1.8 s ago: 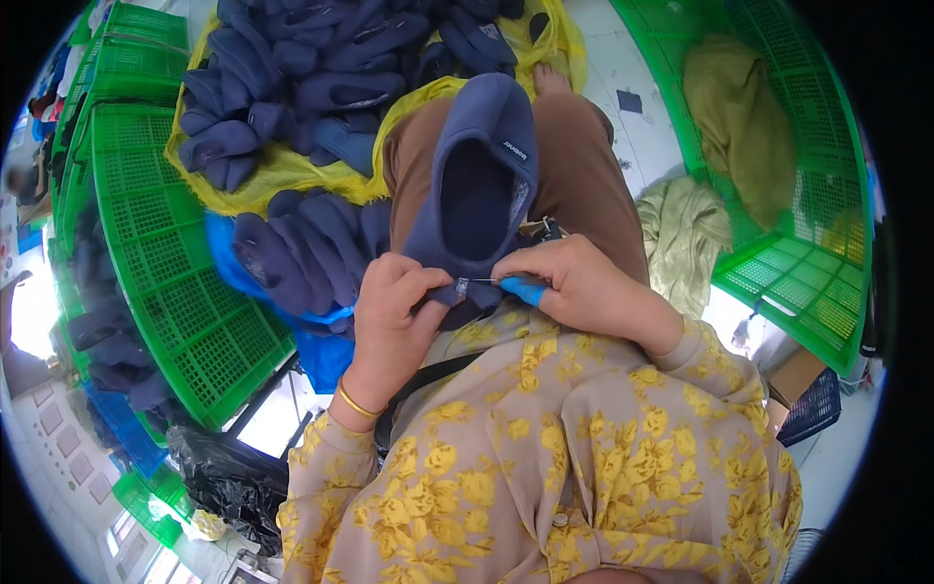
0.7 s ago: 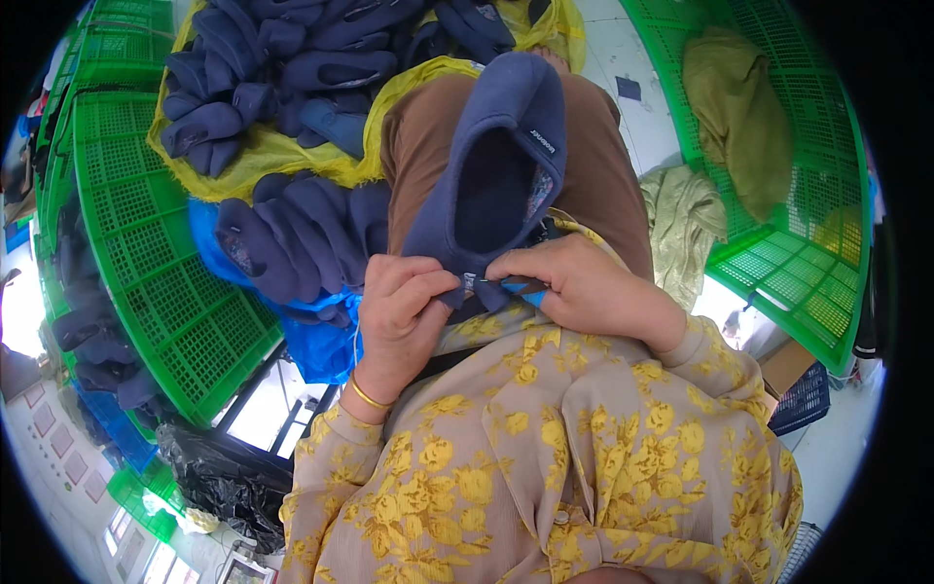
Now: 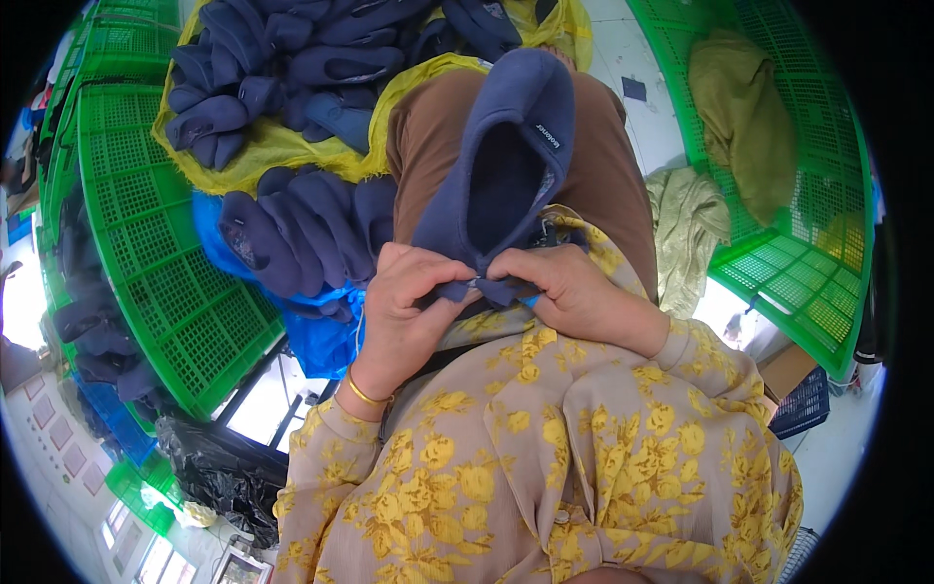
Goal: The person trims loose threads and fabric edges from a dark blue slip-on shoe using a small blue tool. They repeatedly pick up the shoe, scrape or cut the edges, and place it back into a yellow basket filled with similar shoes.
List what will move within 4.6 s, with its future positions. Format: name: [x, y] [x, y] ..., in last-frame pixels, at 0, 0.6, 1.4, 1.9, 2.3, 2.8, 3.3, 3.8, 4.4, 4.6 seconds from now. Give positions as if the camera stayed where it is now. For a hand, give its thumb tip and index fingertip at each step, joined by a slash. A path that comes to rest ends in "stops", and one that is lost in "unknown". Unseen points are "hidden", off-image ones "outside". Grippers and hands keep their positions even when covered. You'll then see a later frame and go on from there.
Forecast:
dark blue slip-on shoe: [502, 166] [502, 167] [495, 171] [497, 166] [496, 164] [496, 164] [498, 165] [489, 161] stops
black thread snips: [522, 285] [507, 292] [592, 219] [546, 286] [542, 284] [535, 283] [505, 253] [508, 273] [473, 273] [480, 272]
left hand: [465, 293]/[466, 277] [463, 296]/[472, 280] [452, 295]/[466, 283] [447, 293]/[466, 279] [444, 294]/[461, 278] [445, 292]/[463, 279] [450, 289]/[467, 279] [441, 299]/[456, 280] [450, 296]/[456, 283] [451, 299]/[457, 284]
right hand: [533, 291]/[495, 277] [523, 299]/[487, 265] [540, 245]/[536, 236] [528, 302]/[512, 291] [517, 291]/[504, 282] [513, 293]/[504, 283] [497, 268]/[498, 265] [522, 278]/[495, 266] [485, 273]/[466, 254] [491, 267]/[473, 255]

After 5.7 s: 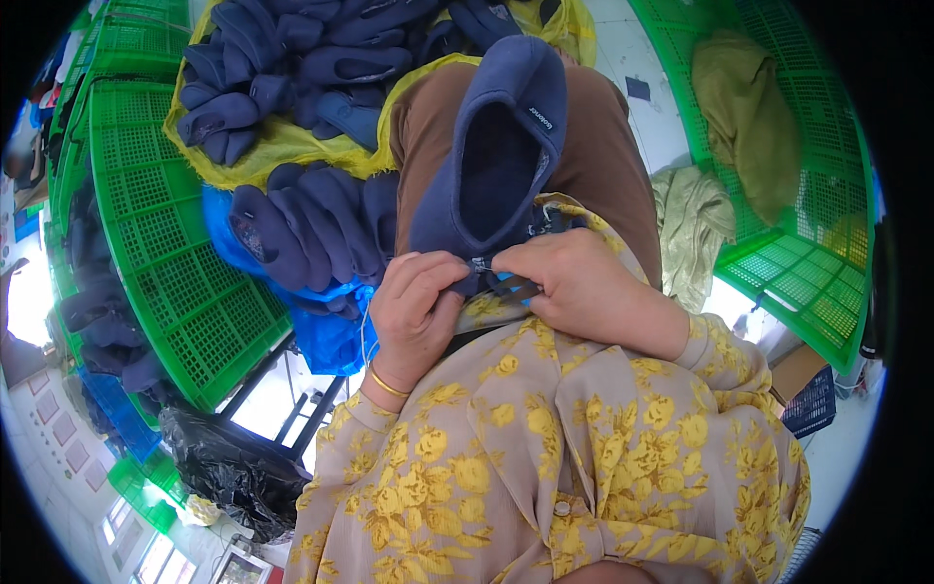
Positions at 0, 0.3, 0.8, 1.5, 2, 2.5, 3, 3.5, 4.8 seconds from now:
dark blue slip-on shoe: [493, 153] [493, 151] [494, 154] [491, 156] [494, 156] [502, 151] [438, 116] [554, 170] [568, 187]
dark blue fabric bow: [479, 267] [474, 266] [474, 267] [479, 265] [476, 268] [510, 229] [544, 190] [576, 153] [575, 165]
black thread snips: [511, 285] [490, 279] [496, 283] [502, 265] [493, 265] [542, 217] [626, 195] [654, 215] [646, 188]
left hand: [453, 282]/[458, 271] [455, 284]/[462, 270] [458, 289]/[465, 279] [465, 291]/[472, 275] [469, 290]/[474, 278] [464, 277]/[466, 258] [486, 199]/[488, 184] [525, 134]/[523, 142] [574, 142]/[572, 148]
right hand: [526, 290]/[512, 273] [506, 283]/[501, 271] [518, 290]/[502, 269] [504, 276]/[493, 243] [498, 270]/[484, 254] [502, 226]/[493, 223] [576, 193]/[569, 180] [624, 217]/[621, 210] [617, 172]/[617, 164]

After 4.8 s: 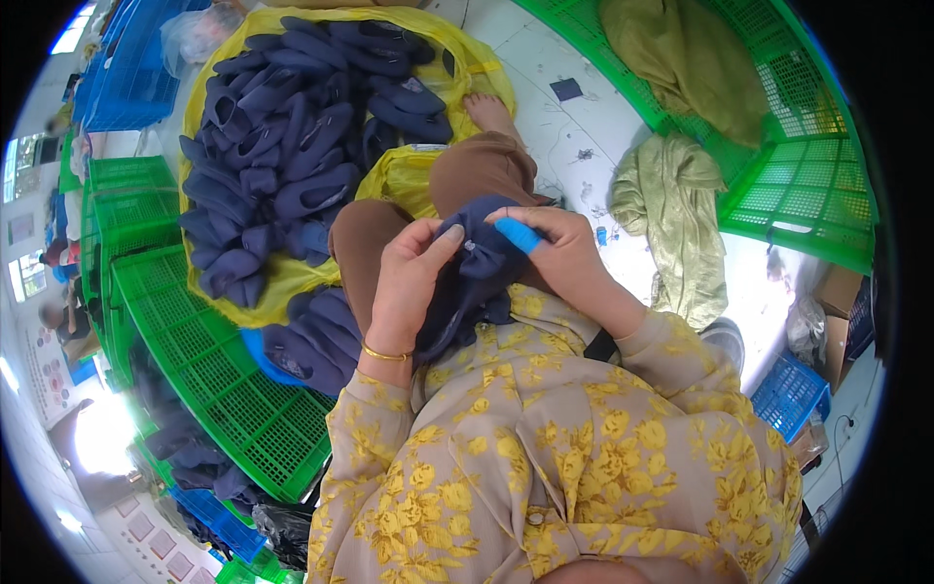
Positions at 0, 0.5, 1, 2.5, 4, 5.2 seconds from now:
dark blue fabric bow: [470, 247] [470, 248] [479, 254] [486, 263] [483, 253] [484, 254]
black thread snips: [543, 234] [515, 277] [532, 289] [569, 272] [544, 271] [525, 250]
left hand: [459, 228]/[463, 233] [459, 226]/[463, 227] [467, 234]/[470, 233] [473, 273]/[472, 262] [475, 247]/[470, 245] [475, 244]/[474, 238]
right hand: [506, 236]/[506, 227] [510, 286]/[516, 273] [527, 302]/[528, 286] [537, 288]/[543, 281] [529, 278]/[514, 270] [508, 275]/[506, 237]

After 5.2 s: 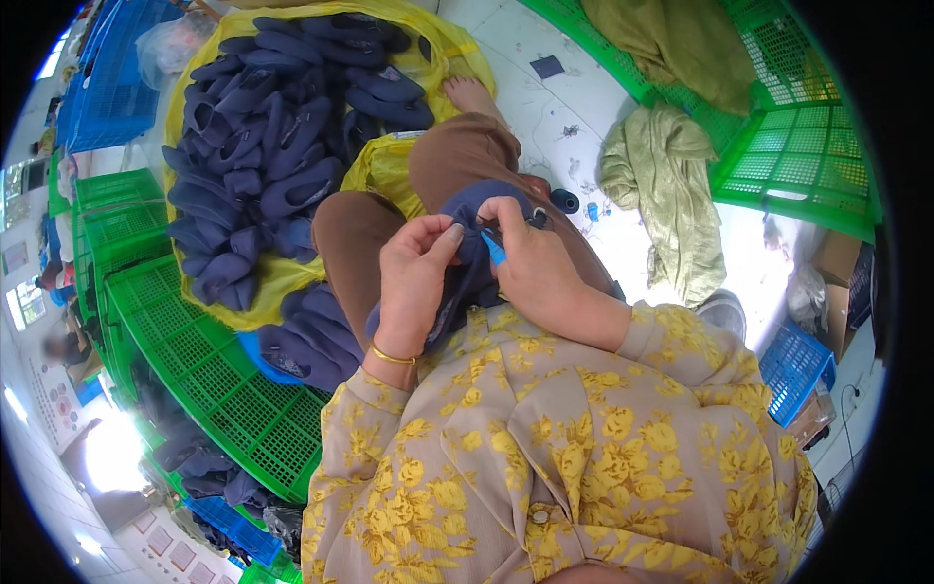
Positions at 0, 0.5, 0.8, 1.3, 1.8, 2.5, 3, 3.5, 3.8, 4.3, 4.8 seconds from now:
black thread snips: [511, 231] [495, 223] [489, 226] [785, 172] [603, 477] [503, 249] [561, 166] [606, 185] [700, 142] [616, 392] [519, 246]
sewing needle with thread: [479, 229] hidden hidden hidden hidden hidden hidden hidden hidden hidden [482, 258]
left hand: [459, 228]/[457, 222] [458, 238]/[458, 222] [468, 244]/[468, 229] [459, 235]/[457, 233] [470, 233]/[458, 234] [454, 254]/[454, 254] [442, 241]/[445, 238] [466, 233]/[432, 252] [471, 235]/[446, 250] [477, 260]/[471, 259] [461, 257]/[465, 259]
right hand: [495, 258]/[490, 219] [476, 244]/[476, 220] [480, 238]/[465, 227] [805, 180]/[769, 178] [604, 521]/[561, 533] [515, 256]/[478, 241] [535, 166]/[526, 162] [586, 177]/[581, 175] [686, 132]/[679, 129] [610, 450]/[550, 447] [502, 258]/[490, 243]

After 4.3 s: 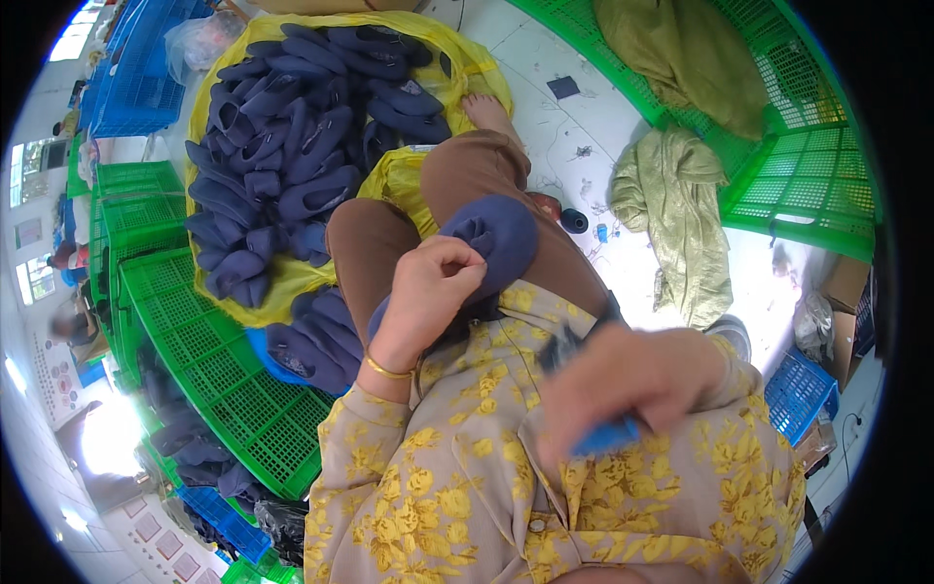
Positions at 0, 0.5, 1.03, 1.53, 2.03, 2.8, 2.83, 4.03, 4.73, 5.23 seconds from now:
dark blue slip-on shoe: [467, 263] [469, 278] [469, 267] [471, 266] [470, 265] [467, 271] [467, 271] [234, 328] hidden hidden
dark blue fabric bow: [476, 239] [477, 257] [472, 244] [469, 240] [471, 232] [472, 246] [472, 246] [195, 305] hidden hidden
black thread snips: [598, 397] [521, 258] [610, 181] [614, 179] [734, 142] [524, 235] [523, 235] [587, 218] [600, 206] [501, 296]
sewing needle with thread: hidden [485, 269] hidden hidden hidden [479, 249] [479, 249] hidden hidden hidden
dark blue slip-on shoe: [304, 361] [304, 361] [304, 361] [304, 361] [304, 361] [304, 361] [304, 361] [304, 361] [312, 351] [279, 345]
left hand: [481, 271]/[476, 270] [465, 267]/[469, 269] [467, 262]/[464, 260] [472, 261]/[472, 258] [473, 250]/[473, 246] [463, 252]/[464, 253] [463, 252]/[463, 254] [217, 354]/[217, 347] [335, 365]/[324, 361] [287, 338]/[289, 355]
right hand: [590, 454]/[530, 445] [504, 270]/[493, 255] [587, 177]/[576, 174] [591, 172]/[587, 172] [708, 133]/[694, 119] [516, 274]/[507, 255] [515, 273]/[507, 255] [565, 220]/[564, 215] [581, 208]/[579, 205] [518, 302]/[503, 289]

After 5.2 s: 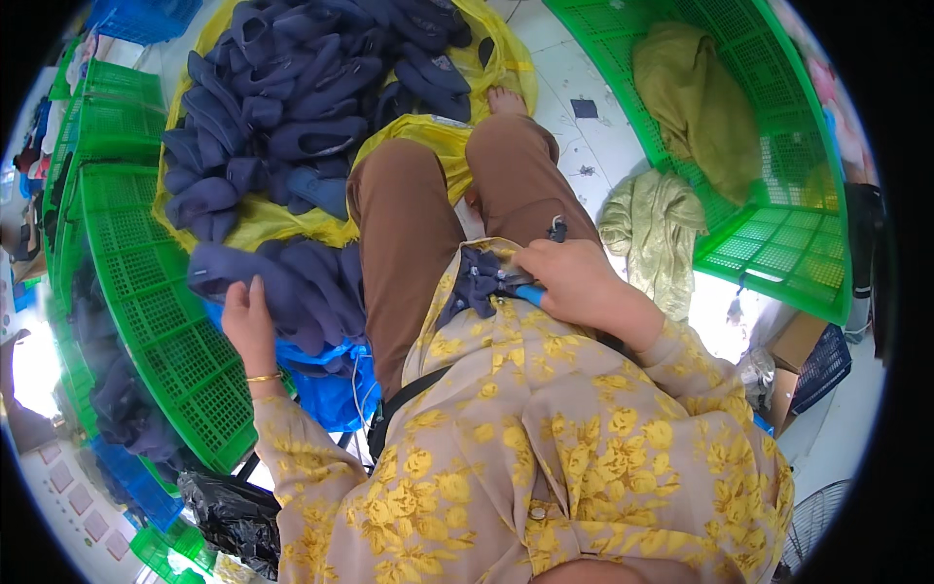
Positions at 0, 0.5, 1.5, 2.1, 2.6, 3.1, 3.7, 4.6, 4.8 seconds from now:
black thread snips: [525, 274] [627, 260] [678, 280] [628, 285] [613, 316] [603, 312] [597, 309] [594, 312] [589, 307]
dark blue slip-on shoe: [251, 285] [455, 205] [509, 212] stops
dark blue fabric bow: [502, 274] [581, 277] [582, 266] [537, 288] [536, 301] [543, 300] stops
left hand: [258, 280]/[255, 300] [480, 199]/[470, 199] [553, 264]/[559, 236] [527, 292]/[530, 265] [524, 296]/[534, 275] [534, 301]/[537, 278] [545, 309]/[547, 286] stops
right hand: [541, 285]/[529, 268] [601, 282]/[599, 278] [639, 305]/[656, 255] [604, 297]/[599, 270] [608, 318]/[580, 296] [605, 316]/[572, 290] [597, 316]/[569, 291] stops

